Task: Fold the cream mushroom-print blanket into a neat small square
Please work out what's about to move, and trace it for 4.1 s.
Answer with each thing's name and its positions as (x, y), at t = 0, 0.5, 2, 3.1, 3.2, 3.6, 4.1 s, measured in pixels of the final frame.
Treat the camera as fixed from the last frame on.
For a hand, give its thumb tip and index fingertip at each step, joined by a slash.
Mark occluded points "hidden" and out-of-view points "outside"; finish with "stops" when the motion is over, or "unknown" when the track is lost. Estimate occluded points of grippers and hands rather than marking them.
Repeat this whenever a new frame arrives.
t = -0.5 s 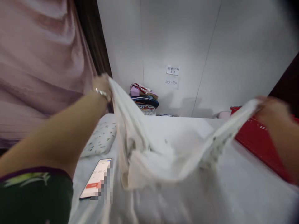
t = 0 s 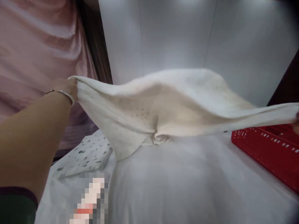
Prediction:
cream mushroom-print blanket: hidden (175, 156) (179, 123) (196, 139) (193, 139) (191, 149) (199, 162)

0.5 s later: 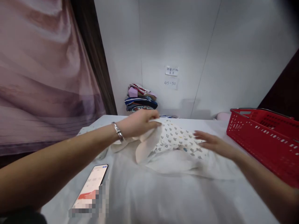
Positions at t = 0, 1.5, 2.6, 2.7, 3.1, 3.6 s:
cream mushroom-print blanket: (175, 146) (179, 115) (193, 132) (191, 131) (188, 141) (197, 152)
left hand: (160, 124)/(157, 123) (146, 47)/(142, 38) unknown
right hand: (199, 143)/(194, 132) (224, 113)/(216, 116) (242, 129)/(237, 131) unknown

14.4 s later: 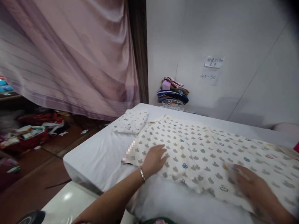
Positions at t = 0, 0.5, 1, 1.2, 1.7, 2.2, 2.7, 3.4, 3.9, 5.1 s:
cream mushroom-print blanket: (208, 159) (203, 155) (196, 150) (197, 152) (202, 156) (202, 156) (207, 154) (206, 154) (207, 154) (194, 153)
left hand: (166, 157)/(167, 152) (153, 125)/(154, 123) (159, 122)/(160, 121) (172, 138)/(173, 134) (168, 126)/(165, 123) (170, 127)/(171, 120) (172, 129)/(173, 131) (172, 135)/(176, 132) (174, 138)/(177, 133) (153, 111)/(155, 111)
right hand: (237, 172)/(234, 167) (167, 146)/(167, 140) (168, 143)/(168, 138) (175, 130)/(172, 131) (174, 135)/(175, 131) (175, 133)/(176, 135) (176, 133)/(175, 133) (175, 133)/(173, 131) (175, 134)/(173, 131) (195, 124)/(192, 124)

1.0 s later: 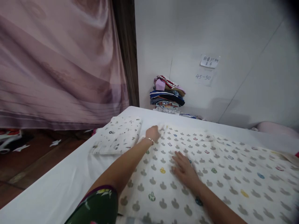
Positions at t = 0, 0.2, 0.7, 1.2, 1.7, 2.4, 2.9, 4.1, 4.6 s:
cream mushroom-print blanket: (210, 174) (214, 180) (220, 184) (222, 185) (231, 186) (232, 187) (233, 188) (204, 173) (198, 168)
left hand: (157, 134)/(158, 131) (177, 157)/(176, 151) (169, 139)/(165, 135) (174, 143)/(174, 132) (179, 149)/(180, 149) (180, 156)/(184, 152) (182, 161)/(185, 153) (149, 120)/(151, 119) (146, 120)/(148, 119)
right hand: (174, 166)/(172, 156) (181, 148)/(175, 147) (180, 154)/(180, 147) (181, 152)/(181, 152) (183, 152)/(181, 150) (184, 155)/(179, 150) (184, 157)/(180, 151) (199, 133)/(195, 133) (196, 127)/(194, 128)

